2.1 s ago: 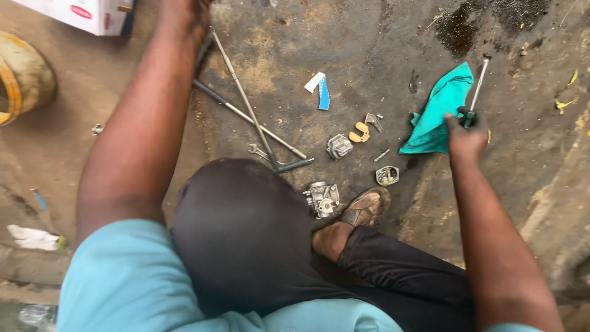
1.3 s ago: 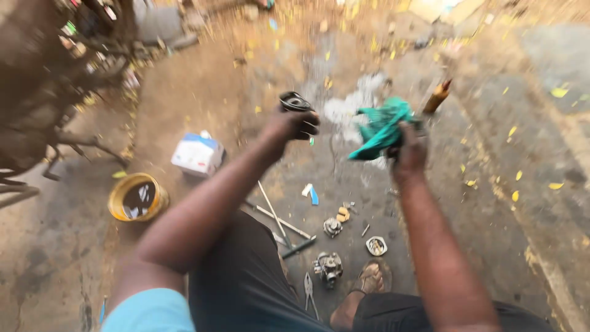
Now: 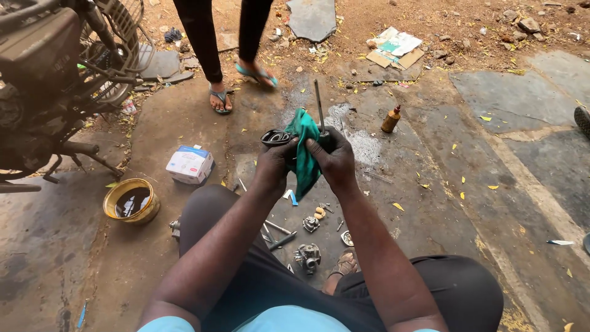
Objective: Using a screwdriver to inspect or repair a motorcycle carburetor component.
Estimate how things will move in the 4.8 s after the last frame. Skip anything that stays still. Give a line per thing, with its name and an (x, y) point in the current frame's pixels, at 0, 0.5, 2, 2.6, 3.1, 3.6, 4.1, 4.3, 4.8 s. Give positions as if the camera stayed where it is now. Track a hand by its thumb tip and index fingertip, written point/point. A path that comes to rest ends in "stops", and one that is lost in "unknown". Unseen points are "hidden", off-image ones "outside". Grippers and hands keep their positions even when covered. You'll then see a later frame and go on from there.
teal cloth rag: (305, 150) (302, 152) (389, 238) stops
green-handled screwdriver: (322, 122) (318, 122) (444, 166) (356, 146) (344, 151) (337, 153) (335, 156) (347, 153) (352, 150)
black carburetor diaphragm slide: (277, 138) (273, 144) (282, 168) (313, 155) (312, 163) (310, 163) (309, 164) (305, 159) (282, 120)
small orange plastic retainer: hidden hidden (308, 175) hidden hidden hidden hidden hidden (303, 127)
left hand: (294, 140)/(296, 137) (291, 145)/(290, 141) (302, 175)/(304, 169) (330, 163)/(332, 158) (328, 171)/(329, 167) (326, 170)/(326, 173) (326, 169)/(328, 171) (320, 161)/(322, 164) (300, 124)/(298, 125)
right hand: (308, 143)/(309, 134) (306, 146)/(309, 141) (458, 185)/(456, 171) (355, 154)/(355, 146) (340, 167)/(341, 156) (331, 174)/(336, 161) (333, 173)/(337, 161) (340, 168)/(345, 158) (360, 164)/(363, 150)

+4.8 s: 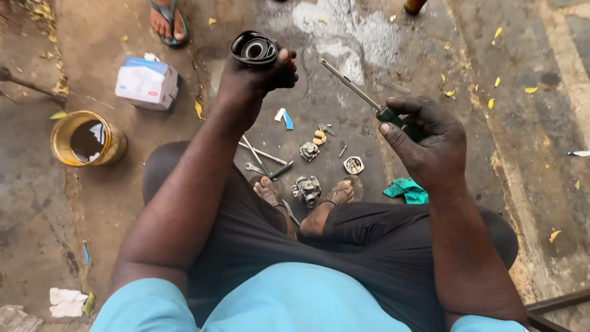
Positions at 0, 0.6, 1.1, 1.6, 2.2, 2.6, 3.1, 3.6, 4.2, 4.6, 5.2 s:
green-handled screwdriver: (373, 103) (357, 105) (354, 107) (358, 108) (358, 110) (352, 112) (340, 116) (361, 102) (363, 112) (360, 113) (356, 119)
black carburetor diaphragm slide: (254, 49) (259, 61) (258, 62) (260, 61) (259, 64) (260, 64) (258, 64) (265, 64) (286, 74) (292, 80) (298, 87)
small orange plastic retainer: (292, 61) (297, 71) (297, 71) (298, 71) (298, 72) (303, 68) (309, 62) (315, 56) (301, 75) (307, 79) hidden
left hand: (286, 58)/(282, 54) (289, 69)/(293, 64) (288, 69)/(292, 64) (289, 70)/(291, 65) (290, 73)/(292, 63) (295, 74)/(292, 63) (292, 72)/(292, 61) (291, 72)/(283, 54) (295, 75)/(290, 56) (297, 82)/(296, 69) (303, 87)/(299, 75)
right hand: (383, 128)/(391, 105) (362, 123)/(372, 111) (359, 122)/(366, 113) (363, 123)/(370, 113) (363, 126)/(369, 118) (357, 127)/(365, 114) (346, 132)/(349, 114) (364, 121)/(368, 108) (366, 126)/(373, 112) (362, 127)/(369, 112) (357, 133)/(363, 120)

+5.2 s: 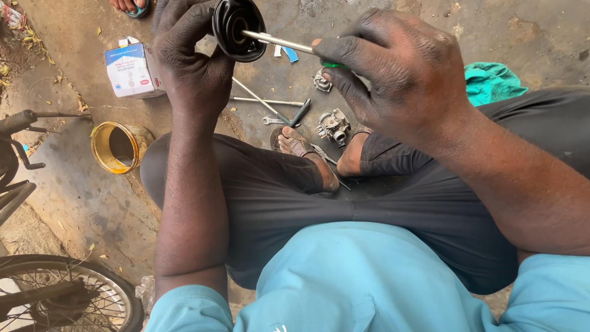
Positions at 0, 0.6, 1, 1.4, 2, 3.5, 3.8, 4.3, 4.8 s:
green-handled screwdriver: (315, 53) (315, 63) (321, 72) (317, 70) (317, 67) (321, 77) (335, 79) (331, 80) (328, 80)
black carburetor diaphragm slide: (239, 29) (244, 36) (241, 41) (237, 42) (240, 40) (289, 61) (291, 58) (293, 60) (288, 62)
left hand: (246, 25)/(231, 11) (247, 31)/(237, 15) (251, 36)/(236, 21) (249, 36)/(238, 24) (254, 35)/(239, 22) (301, 68)/(293, 54) (297, 66)/(289, 47) stops
right hand: (326, 73)/(324, 52) (322, 83)/(322, 60) (333, 94)/(329, 64) (341, 100)/(341, 77) (351, 96)/(344, 86) (369, 104)/(339, 95) (379, 99)/(366, 88) (362, 98)/(367, 86) (367, 97)/(360, 91)

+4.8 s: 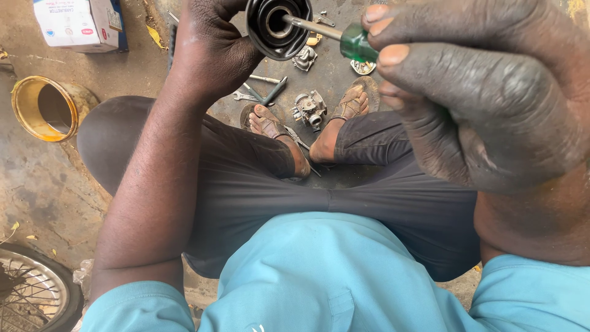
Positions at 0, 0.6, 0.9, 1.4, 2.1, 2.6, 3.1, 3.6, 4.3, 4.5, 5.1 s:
green-handled screwdriver: (352, 41) (350, 39) (349, 43) (349, 46) (375, 47) (358, 49) (356, 54) (365, 52) (355, 52) (360, 53) (355, 53)
left hand: (289, 31)/(281, 3) (284, 31)/(276, 10) (286, 30)/(281, 4) (296, 37)/(289, 16) (296, 35)/(290, 10) (296, 38)/(287, 15) (293, 37)/(285, 10) (292, 35)/(284, 9) (293, 36)/(285, 10) (293, 34)/(286, 5) (293, 36)/(284, 12)
right hand: (396, 69)/(395, 58) (380, 95)/(373, 76) (374, 84)/(373, 63) (368, 89)/(367, 53) (400, 79)/(427, 49) (384, 76)/(396, 59) (385, 91)/(394, 75) (367, 91)/(395, 81) (374, 99)/(390, 85) (371, 98)/(400, 82) (366, 92)/(391, 79)

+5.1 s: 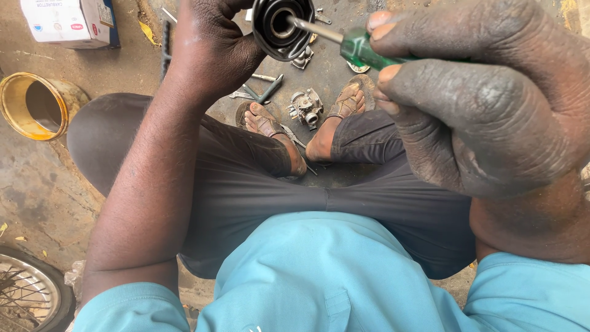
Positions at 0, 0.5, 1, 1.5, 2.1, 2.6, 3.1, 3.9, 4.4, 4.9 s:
green-handled screwdriver: (355, 46) (368, 31) (331, 66) (331, 69) (337, 59) (337, 66) (343, 59) (360, 43) (408, 19) (341, 79)
black carburetor diaphragm slide: (283, 23) (297, 5) (308, 23) (323, 37) (320, 36) (318, 35) (268, 12) outside (267, 8) (286, 24)
thin metal jet needle: hidden hidden hidden hidden hidden hidden hidden outside outside (290, 30)
left hand: (289, 32)/(280, 7) (291, 11)/outside (285, 18)/(305, 9) (304, 29)/(322, 21) outside/(268, 3) (327, 38)/(328, 16) (309, 17)/(298, 9) outside (309, 8)/outside (312, 34)/(301, 2)
right hand: (366, 86)/(391, 73) outside outside/(301, 16) (332, 1)/(313, 17) outside/(310, 4) outside/(325, 6) outside outside/(316, 2) outside (305, 49)/(308, 22)

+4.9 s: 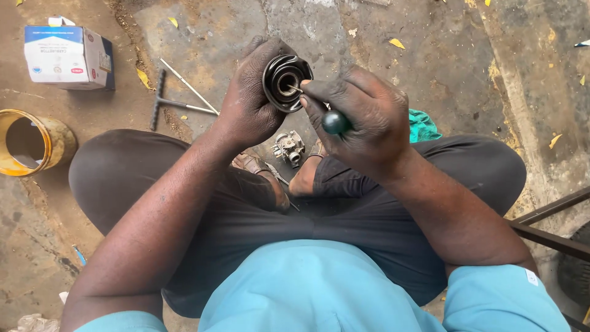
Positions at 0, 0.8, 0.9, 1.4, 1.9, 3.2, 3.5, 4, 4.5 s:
green-handled screwdriver: (333, 124) (321, 119) (325, 113) (321, 112) (322, 108) (314, 115) (336, 106) (446, 60) (455, 89)
black carburetor diaphragm slide: (288, 83) (295, 91) (296, 91) (295, 89) (296, 92) (295, 92) (293, 91) (311, 97) (323, 123)
left hand: (308, 91)/(300, 68) (312, 92)/(300, 72) (310, 96)/(301, 73) (315, 95)/(301, 73) (311, 96)/(300, 78) (318, 98)/(297, 82) (315, 96)/(303, 68) (323, 108)/(311, 64) (334, 138)/(334, 122)
right hand: (305, 102)/(309, 84) (298, 106)/(304, 93) (299, 103)/(306, 92) (297, 104)/(303, 91) (297, 103)/(304, 92) (298, 104)/(302, 91) (309, 101)/(311, 89) outside/(499, 28) (559, 27)/(505, 50)

